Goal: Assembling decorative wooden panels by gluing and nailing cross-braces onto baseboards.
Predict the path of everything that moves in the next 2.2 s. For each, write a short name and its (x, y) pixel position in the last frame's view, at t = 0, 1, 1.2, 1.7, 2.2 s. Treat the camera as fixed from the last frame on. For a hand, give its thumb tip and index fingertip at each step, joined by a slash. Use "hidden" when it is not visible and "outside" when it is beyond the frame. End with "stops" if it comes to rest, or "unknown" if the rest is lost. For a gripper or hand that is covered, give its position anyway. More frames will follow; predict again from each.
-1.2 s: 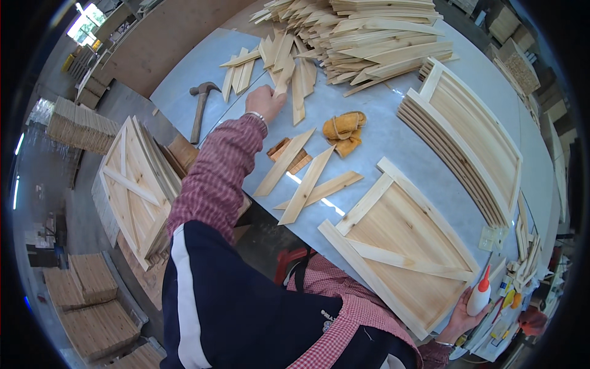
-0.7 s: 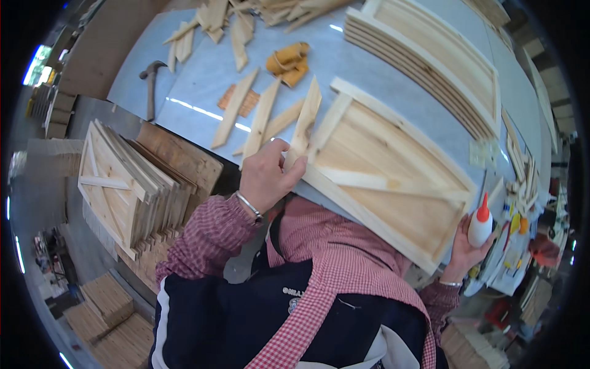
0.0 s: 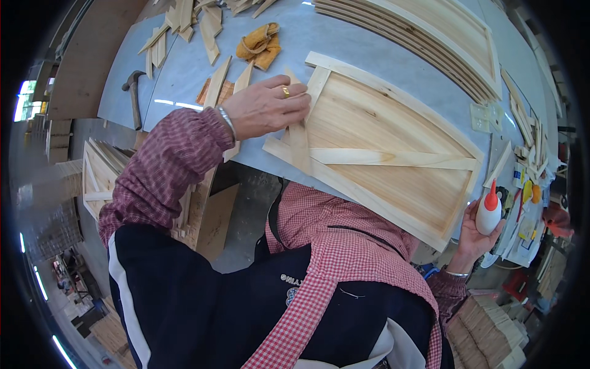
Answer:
angled wooden slat with a dark knot: (297, 125) (319, 97) (329, 104) (342, 109) (375, 119)
white glue bottle with red nozzle: (489, 211) (485, 213) (485, 213) (497, 195) (497, 141)
left hand: (283, 111)/(311, 106) (299, 86)/(340, 80) (311, 93)/(353, 89) (332, 108)/(358, 99) (373, 113)/(386, 112)
right hand: (502, 221)/(494, 201) (504, 224)/(494, 203) (504, 222)/(494, 203) (517, 211)/(510, 197) (504, 151)/(510, 151)

